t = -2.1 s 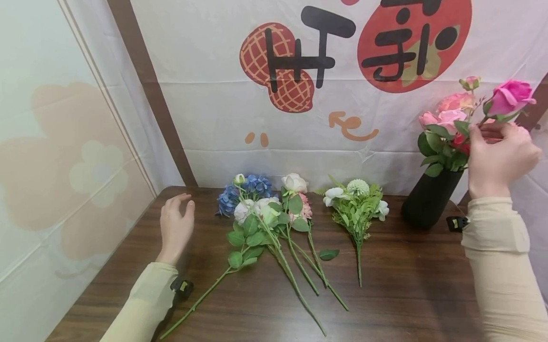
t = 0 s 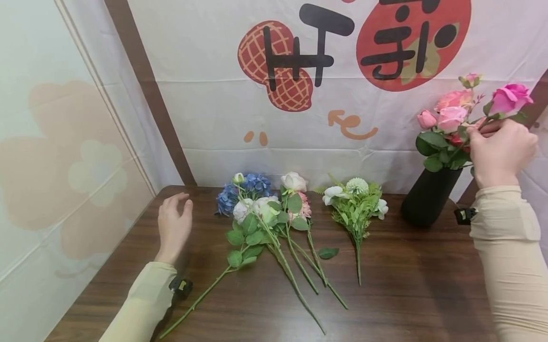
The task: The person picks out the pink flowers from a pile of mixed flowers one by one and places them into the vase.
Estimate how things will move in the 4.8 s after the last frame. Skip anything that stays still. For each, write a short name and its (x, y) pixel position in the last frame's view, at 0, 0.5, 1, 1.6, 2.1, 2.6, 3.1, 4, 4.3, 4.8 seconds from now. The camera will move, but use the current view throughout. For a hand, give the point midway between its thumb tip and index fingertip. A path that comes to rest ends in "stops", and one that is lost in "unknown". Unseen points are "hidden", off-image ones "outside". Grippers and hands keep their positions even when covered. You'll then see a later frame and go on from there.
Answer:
magenta rose: (508, 103) (494, 107) (494, 110) (502, 105) stops
left hand: (178, 197) (178, 197) (178, 197) (193, 193) (220, 188) (251, 191) (275, 201) (301, 217) (304, 222) (301, 225)
right hand: (468, 128) (461, 134) (455, 131) (465, 131) (442, 141) (397, 157) (362, 181) (341, 189) stops

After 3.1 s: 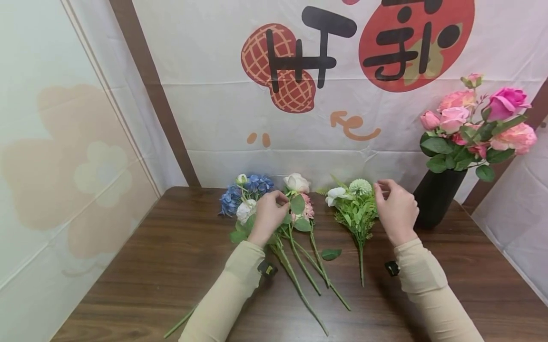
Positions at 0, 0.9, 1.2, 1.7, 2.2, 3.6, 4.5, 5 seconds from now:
pink peony stem with two blooms and a bud: (307, 209) (307, 209) (307, 209) (306, 205) (306, 203) (304, 179) (292, 162) (291, 162)
left hand: (278, 202) (304, 218) (307, 223) (304, 226) (305, 227) (298, 204) (294, 185) (292, 179)
right hand: (365, 182) (344, 190) (342, 190) (343, 190) (344, 189) (343, 190) (320, 183) (306, 187)

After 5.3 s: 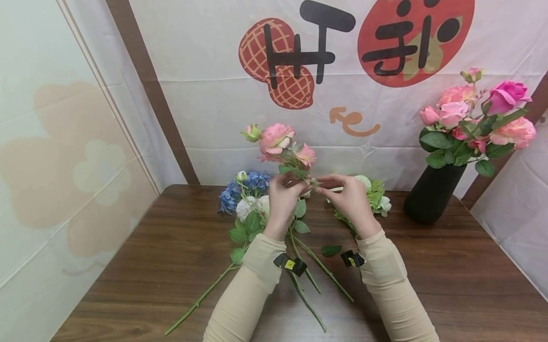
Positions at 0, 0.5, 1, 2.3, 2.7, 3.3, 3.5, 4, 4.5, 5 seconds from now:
pink peony stem with two blooms and a bud: (291, 159) (295, 161) (294, 164) (398, 120) (453, 103) (503, 100) (522, 101) (524, 104) (517, 108) (511, 113)
left hand: (297, 176) (300, 177) (300, 178) (243, 182) (226, 185) (208, 190) (202, 192) (194, 193) stops
right hand: (304, 185) (308, 186) (310, 186) (390, 149) (426, 140) (461, 130) (471, 129) (475, 129) (463, 138) (459, 145)

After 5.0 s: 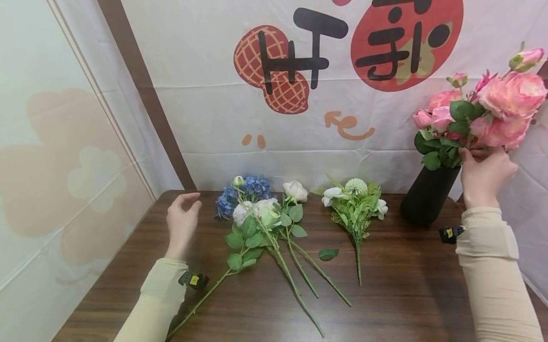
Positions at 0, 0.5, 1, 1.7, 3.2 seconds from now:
pink peony stem with two blooms and a bud: (502, 116) (496, 115) (513, 117) (508, 117) (485, 142)
right hand: (453, 148) (460, 134) (472, 135) (462, 139) (450, 165)

